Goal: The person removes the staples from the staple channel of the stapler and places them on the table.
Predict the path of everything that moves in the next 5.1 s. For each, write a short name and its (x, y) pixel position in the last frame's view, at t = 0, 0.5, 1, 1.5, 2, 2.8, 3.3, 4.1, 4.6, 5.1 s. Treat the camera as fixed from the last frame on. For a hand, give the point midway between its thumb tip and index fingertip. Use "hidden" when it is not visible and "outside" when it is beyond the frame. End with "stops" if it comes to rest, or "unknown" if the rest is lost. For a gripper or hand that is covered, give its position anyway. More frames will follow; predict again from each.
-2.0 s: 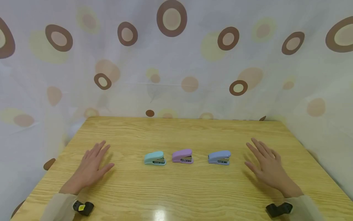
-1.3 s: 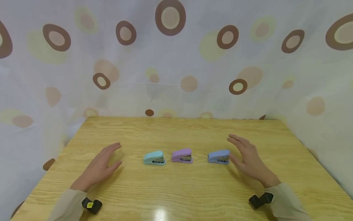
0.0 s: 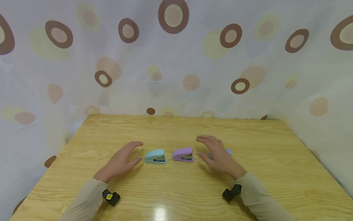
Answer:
mint green stapler: (156, 157) (156, 157) (156, 157) (156, 157) (156, 156) (156, 156) (155, 156) (153, 157) (149, 159) (148, 159)
left hand: (148, 149) (154, 151) (161, 151) (166, 152) (165, 152) (164, 152) (161, 149) (153, 149) (142, 154) (140, 154)
right hand: (200, 145) (190, 145) (181, 147) (175, 152) (169, 153) (169, 159) stops

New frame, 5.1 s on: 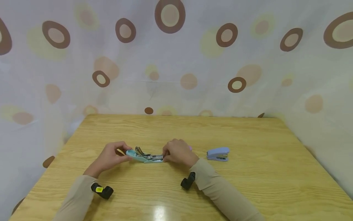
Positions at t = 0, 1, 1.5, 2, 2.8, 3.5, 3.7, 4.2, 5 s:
right hand: (168, 157) (160, 156) (162, 157) (162, 156) (163, 156) (161, 154) (160, 152) (160, 157) (170, 178)

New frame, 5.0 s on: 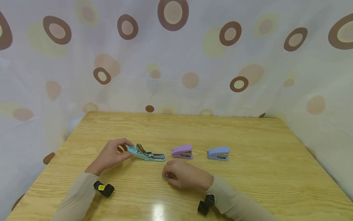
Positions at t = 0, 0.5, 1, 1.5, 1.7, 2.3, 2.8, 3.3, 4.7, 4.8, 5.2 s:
mint green stapler: (148, 156) (147, 156) (146, 156) (146, 156) (138, 150) stops
silver strip of staples: (167, 178) (165, 189) (167, 189) stops
left hand: (140, 149) (140, 149) (140, 149) (139, 149) (139, 146) (151, 139) (167, 139) (184, 145) (192, 145) (190, 145) (183, 143)
right hand: (170, 176) (168, 187) (168, 185) (175, 168) (179, 161) (191, 145) (195, 144) (194, 148) (195, 153) stops

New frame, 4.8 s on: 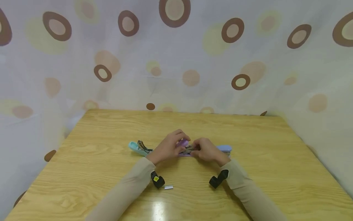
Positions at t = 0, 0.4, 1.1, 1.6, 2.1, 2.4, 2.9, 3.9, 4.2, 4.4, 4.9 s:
purple stapler: (185, 149) (182, 151) (177, 152) (178, 152) (179, 152) stops
left hand: (191, 143) (184, 141) (172, 144) (172, 144) (180, 144) (183, 148) (184, 151) (186, 150) (185, 150) stops

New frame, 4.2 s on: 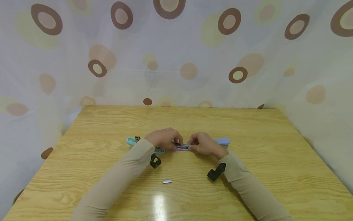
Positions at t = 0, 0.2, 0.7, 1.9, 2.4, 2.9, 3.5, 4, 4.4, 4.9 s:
purple stapler: (179, 147) (179, 148) (179, 148) (183, 151) (181, 148) (184, 145) (186, 147) (186, 142) stops
silver strip of staples: hidden hidden hidden hidden (184, 147) (184, 160) (184, 177) (187, 181) stops
left hand: (183, 145) (183, 146) (182, 147) (182, 148) (182, 148) (182, 147) (183, 144) (187, 143) (190, 141) (198, 142)
right hand: (192, 146) (192, 146) (190, 146) (191, 146) (190, 146) (191, 163) (187, 177) (190, 175) (202, 156) (216, 141)

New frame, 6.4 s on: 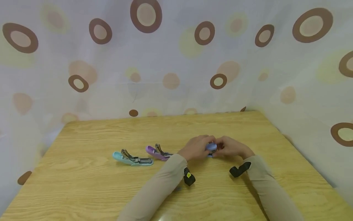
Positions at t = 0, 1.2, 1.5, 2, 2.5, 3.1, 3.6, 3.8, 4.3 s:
periwinkle blue stapler: (211, 150) (211, 149) (211, 150) (207, 150) (203, 150) (202, 152) (200, 153) stops
left hand: (216, 145) (216, 146) (216, 147) (213, 144) (208, 142) (197, 144) (191, 147) stops

